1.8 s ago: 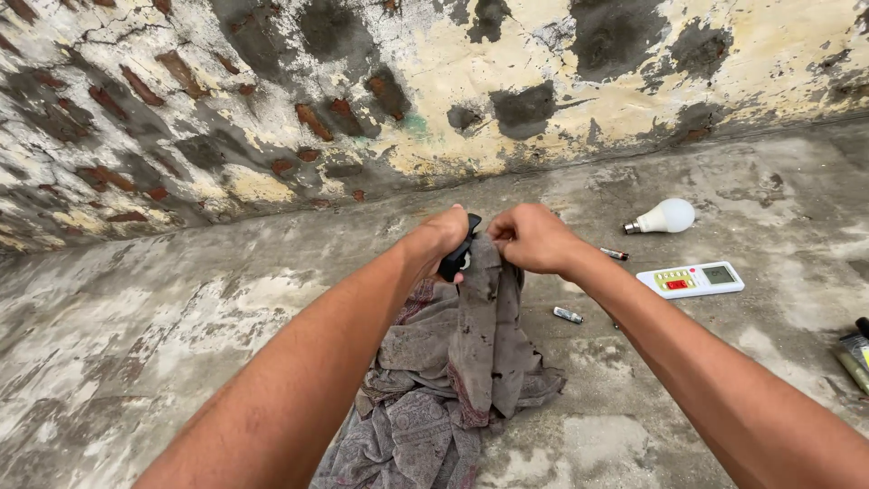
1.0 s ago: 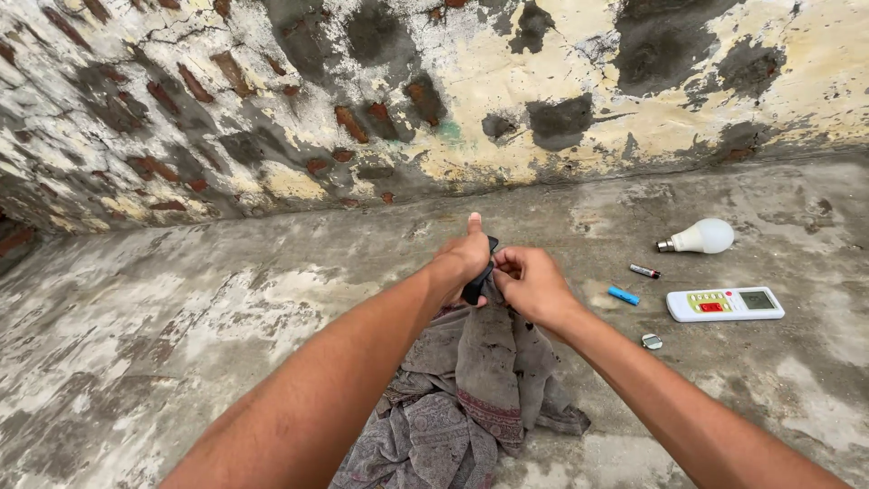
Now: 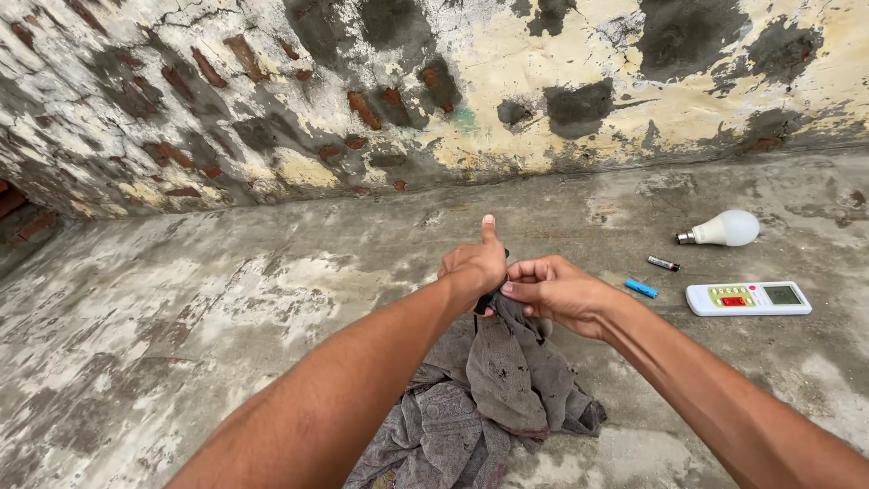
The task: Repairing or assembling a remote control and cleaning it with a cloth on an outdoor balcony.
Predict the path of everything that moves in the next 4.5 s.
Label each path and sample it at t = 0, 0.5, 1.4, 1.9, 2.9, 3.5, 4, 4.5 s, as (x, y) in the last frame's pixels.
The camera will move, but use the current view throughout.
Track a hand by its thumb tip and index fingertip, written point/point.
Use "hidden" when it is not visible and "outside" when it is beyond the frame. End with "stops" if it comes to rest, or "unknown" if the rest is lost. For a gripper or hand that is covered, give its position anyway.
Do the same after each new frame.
black toy remote with red buttons and antenna: (490, 289) (478, 278) (476, 277) (492, 259) (488, 231) (478, 224) (497, 226) (528, 243)
grey patterned cloth: (472, 397) (461, 390) (501, 353) (495, 345) (479, 325) (482, 331) (480, 333) (526, 330)
left hand: (487, 213)/(488, 276) (481, 205)/(487, 265) (494, 209)/(493, 285) (483, 198)/(517, 261) (456, 180)/(482, 220) (430, 174)/(457, 223) (465, 162)/(482, 216) (552, 171)/(541, 208)
right hand: (508, 285)/(507, 287) (490, 272)/(486, 276) (571, 250)/(562, 244) (542, 255)/(540, 240) (517, 238)/(517, 231) (507, 241)/(507, 238) (518, 237)/(505, 230) (579, 228)/(576, 219)

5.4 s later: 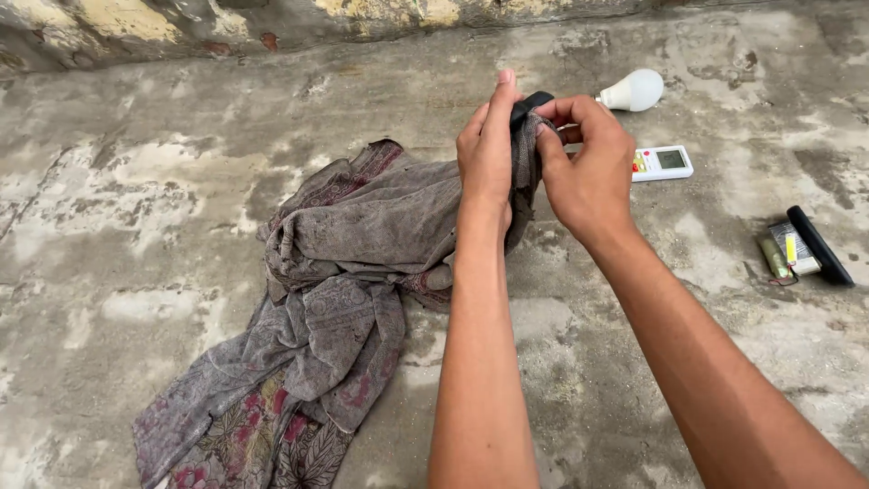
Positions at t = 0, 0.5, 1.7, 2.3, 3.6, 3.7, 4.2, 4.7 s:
black toy remote with red buttons and antenna: (527, 111) (490, 128) (532, 143) hidden (490, 127) (491, 134) (471, 105) (439, 179)
grey patterned cloth: (346, 285) (330, 320) (355, 322) (363, 310) (339, 304) (339, 310) (363, 304) (366, 283)
left hand: (504, 76)/(528, 103) (458, 99)/(493, 103) (522, 91)/(535, 99) (546, 73)/(500, 46) (459, 76)/(481, 97) (460, 85)/(484, 104) (384, 62)/(451, 55) (371, 130)/(446, 153)
right hand: (541, 129)/(541, 115) (500, 137)/(504, 124) (552, 108)/(552, 112) (557, 116)/(550, 111) (519, 117)/(515, 114) (521, 117)/(515, 115) (523, 182)/(515, 189) (500, 144)/(497, 135)

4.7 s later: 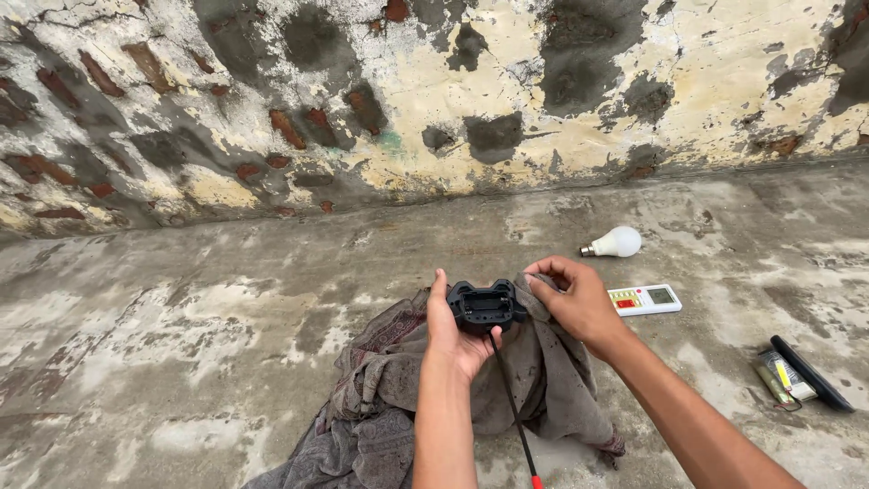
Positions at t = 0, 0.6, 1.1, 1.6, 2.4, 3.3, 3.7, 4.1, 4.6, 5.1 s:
black toy remote with red buttons and antenna: (485, 307) (487, 305) (501, 290) (481, 316) (456, 323) (473, 323) (494, 311) (488, 311) (496, 300) (510, 285)
grey patterned cloth: (421, 397) (418, 385) (426, 393) (417, 396) (416, 394) (428, 382) (424, 373) (423, 367) (435, 370) (439, 359)
left hand: (434, 270)/(489, 287) (458, 284)/(485, 298) (480, 271)/(506, 282) (444, 285)/(478, 309) (413, 303)/(450, 306) (426, 291)/(463, 310) (476, 284)/(488, 299) (488, 285)/(491, 304) (485, 267)/(494, 299) (483, 252)/(499, 284)
right hand: (531, 281)/(527, 274) (508, 309)/(509, 300) (519, 304)/(528, 304) (499, 302)/(507, 294) (484, 320)/(480, 323) (507, 303)/(503, 293) (530, 287)/(527, 281) (541, 270)/(542, 254) (531, 290)/(519, 281) (554, 262)/(557, 252)

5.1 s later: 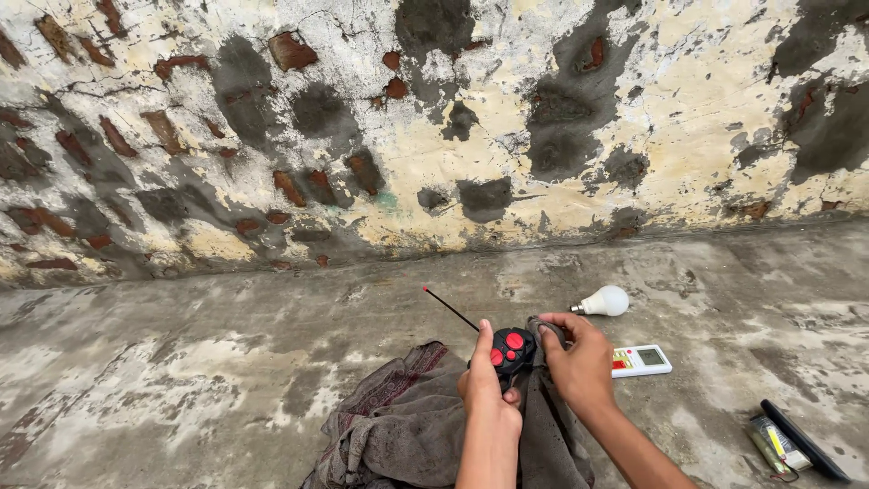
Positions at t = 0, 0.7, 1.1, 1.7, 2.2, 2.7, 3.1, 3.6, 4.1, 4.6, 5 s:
black toy remote with red buttons and antenna: (508, 352) (491, 358) (497, 365) (475, 355) (471, 373) (481, 385) (485, 371) (473, 389) (488, 383) (459, 375) (485, 384)
grey patterned cloth: (437, 429) (430, 443) (425, 445) (415, 453) (416, 460) (419, 459) (425, 454) (415, 455) (424, 449) (414, 446) (423, 444)
left hand: (481, 318)/(497, 350) (466, 327)/(483, 358) (457, 344)/(492, 360) (432, 352)/(466, 369) (426, 366)/(458, 365) (448, 371)/(490, 361) (460, 359)/(481, 356) (421, 375)/(489, 362) (463, 349)/(483, 355) (422, 349)/(473, 345) (457, 344)/(500, 352)
right hand: (550, 329)/(553, 318) (537, 336)/(538, 324) (513, 366)/(511, 354) (487, 390)/(475, 378) (525, 372)/(517, 363) (482, 385)/(474, 375) (478, 364)/(482, 355) (482, 377)/(471, 370) (499, 354)/(494, 347) (480, 376)/(480, 363) (508, 350)/(506, 342)

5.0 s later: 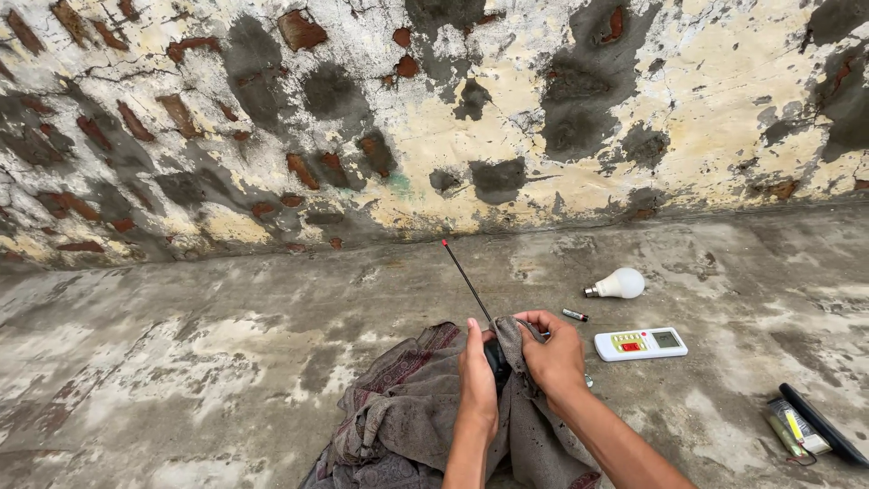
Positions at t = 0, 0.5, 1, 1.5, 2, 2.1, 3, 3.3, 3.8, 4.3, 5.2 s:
black toy remote with red buttons and antenna: (496, 360) (510, 347) (494, 346) (512, 350) (516, 347) (502, 335) (478, 352) (482, 364) (474, 336) (514, 371) (520, 365)
grey patterned cloth: (434, 416) (444, 413) (433, 416) (432, 430) (437, 409) (438, 405) (418, 407) (426, 408) (428, 409) (435, 409) (434, 423)
left hand: (469, 321)/(511, 330) (490, 311)/(520, 331) (465, 313)/(497, 322) (482, 312)/(518, 321) (479, 308)/(515, 309) (451, 298)/(494, 300) (434, 326)/(475, 332) (445, 340)/(496, 330) (424, 321)/(465, 308) (478, 338)/(504, 347) (495, 327)/(520, 349)
right hand: (519, 327)/(518, 319) (527, 336)/(523, 324) (523, 347)/(512, 344) (538, 332)/(536, 330) (544, 316)/(544, 312) (561, 317)/(559, 313) (480, 348)/(487, 346) (504, 330)/(513, 335) (521, 322)/(520, 326) (539, 338)/(552, 344) (531, 325)/(536, 319)

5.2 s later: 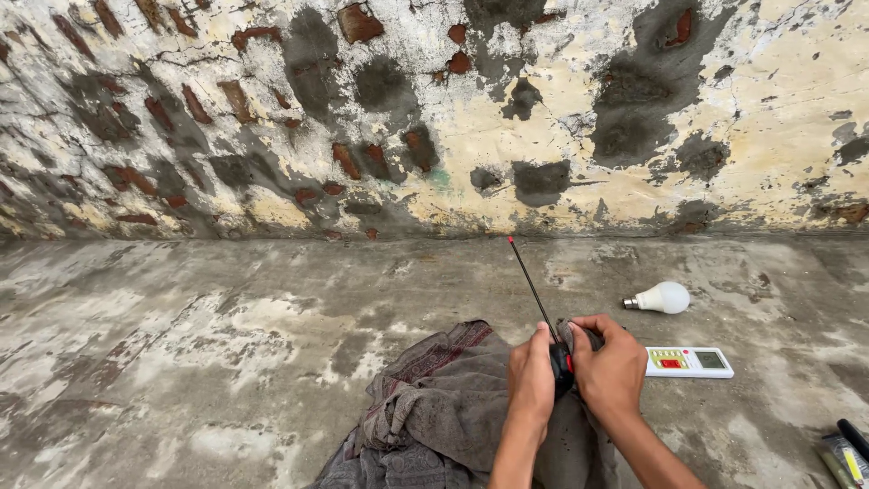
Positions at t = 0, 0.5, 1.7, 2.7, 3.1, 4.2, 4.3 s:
black toy remote with red buttons and antenna: (561, 367) (525, 361) (538, 362) (552, 406) (509, 356) (552, 363) (541, 358)
grey patterned cloth: (468, 414) (448, 428) (455, 415) (460, 421) (449, 430) (464, 432) (465, 432)
left hand: (538, 325)/(561, 351) (500, 332)/(526, 359) (528, 317)/(533, 352) (582, 359)/(566, 388) (493, 307)/(499, 330) (529, 325)/(549, 369) (518, 326)/(537, 369)
right hand: (576, 326)/(581, 321) (522, 352)/(525, 347) (556, 337)/(548, 327) (633, 354)/(619, 352) (590, 344)/(574, 346) (588, 349)/(578, 345) (597, 339)/(590, 333)

